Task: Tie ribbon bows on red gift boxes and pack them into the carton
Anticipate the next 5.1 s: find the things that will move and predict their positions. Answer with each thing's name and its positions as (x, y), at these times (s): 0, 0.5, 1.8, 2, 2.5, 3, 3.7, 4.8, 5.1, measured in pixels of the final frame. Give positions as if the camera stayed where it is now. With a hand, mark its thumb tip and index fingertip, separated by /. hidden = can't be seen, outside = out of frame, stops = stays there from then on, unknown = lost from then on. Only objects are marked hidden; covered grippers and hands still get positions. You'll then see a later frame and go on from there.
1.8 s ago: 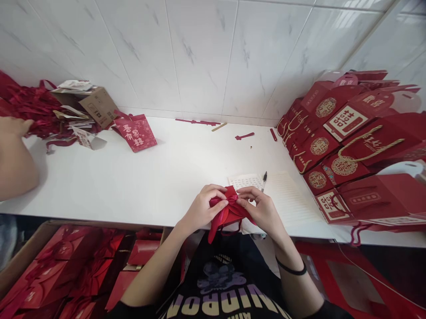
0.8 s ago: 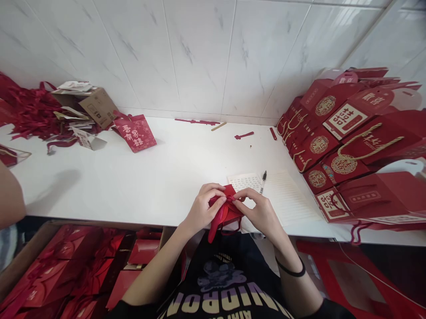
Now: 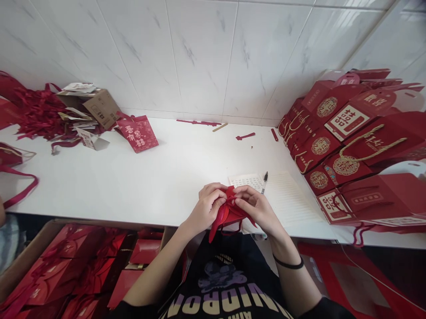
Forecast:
left hand: (222, 198)/(226, 203) (227, 204)/(225, 203) (226, 202)/(228, 204) (225, 201)/(227, 204) (227, 204)/(231, 206) (227, 204)/(232, 206) (216, 201)/(214, 206) (216, 195)/(211, 207) (216, 201)/(217, 203)
right hand: (236, 199)/(233, 193) (235, 200)/(233, 195) (236, 199)/(239, 202) (238, 201)/(238, 203) (238, 201)/(238, 205) (243, 198)/(240, 203) (235, 195)/(239, 205) (242, 193)/(245, 203) (222, 226)/(223, 213)

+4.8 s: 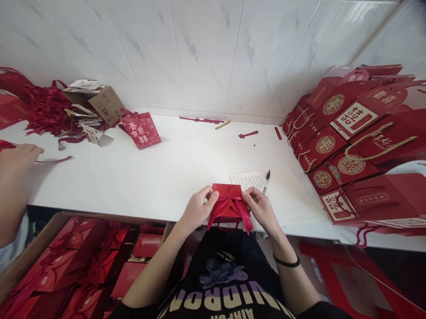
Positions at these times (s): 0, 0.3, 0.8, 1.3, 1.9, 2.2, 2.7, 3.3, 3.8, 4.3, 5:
left hand: (217, 191)/(212, 203) (216, 198)/(217, 199) (221, 195)/(218, 202) (220, 200)/(223, 205) (219, 210)/(218, 205) (225, 206)/(223, 208) (225, 198)/(225, 199) (224, 202)/(222, 205) (226, 198)/(223, 197) (216, 193)/(214, 191) (214, 195)/(208, 205)
right hand: (243, 191)/(246, 200) (222, 222)/(223, 210) (220, 218)/(217, 213) (229, 217)/(225, 220) (229, 218)/(226, 220) (229, 218)/(225, 220) (229, 219)/(225, 221) (230, 220)/(225, 222) (233, 220)/(228, 224) (232, 234)/(228, 226) (241, 193)/(246, 206)

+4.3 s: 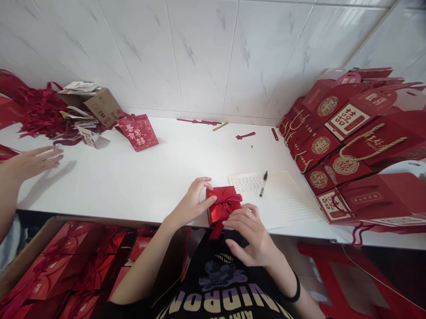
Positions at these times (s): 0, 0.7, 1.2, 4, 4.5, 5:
red gift box with ribbon bow: (222, 204) (224, 206) (228, 206) outside outside hidden
black and clear pen: (264, 183) (264, 183) (264, 183) hidden (271, 187) (281, 199)
left hand: (214, 195)/(212, 193) (212, 196)/(206, 207) (233, 220)/(230, 197) outside unknown
right hand: (230, 236)/(225, 228) (238, 195)/(244, 207) (265, 181)/(267, 186) unknown

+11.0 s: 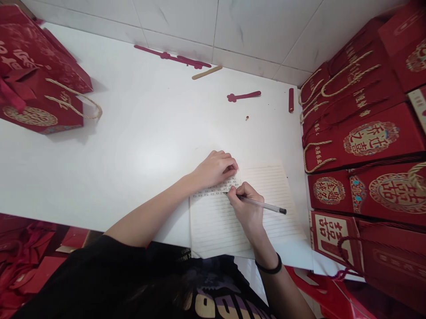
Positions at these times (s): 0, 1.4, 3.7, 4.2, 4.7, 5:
black and clear pen: (258, 203) (259, 204) hidden (237, 245) stops
red gift box with ribbon and gold rope handles: (41, 105) (41, 105) (41, 105) (41, 105) (78, 135) (114, 234)
left hand: (235, 171)/(234, 174) (235, 171)/(234, 174) (229, 174)/(226, 173) (67, 104)/(30, 78) (68, 152)/(15, 118) (82, 269)/(106, 190)

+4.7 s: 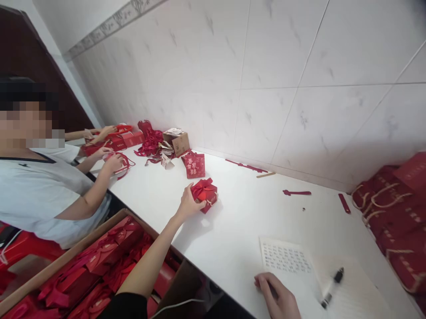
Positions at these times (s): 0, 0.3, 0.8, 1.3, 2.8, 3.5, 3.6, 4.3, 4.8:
red gift box with ribbon and gold rope handles: (204, 194) (230, 255) (232, 255) (232, 255) (242, 262) (251, 258) (249, 258) (249, 259) (254, 260)
left hand: (203, 201)/(193, 183) (216, 270)/(227, 225) (215, 240)/(209, 252) (211, 245)/(203, 255) (180, 228)/(172, 236) (194, 191)/(186, 203) (193, 185)/(190, 195) (239, 259)/(227, 254) (237, 258)/(230, 264)
right hand: (258, 276)/(255, 285) (271, 242)/(261, 248) (254, 243)/(258, 263) (256, 248)/(261, 267) (340, 275)/(341, 281) (380, 278)/outside (386, 309)/outside (268, 260)/(268, 282) (274, 260)/(275, 276)

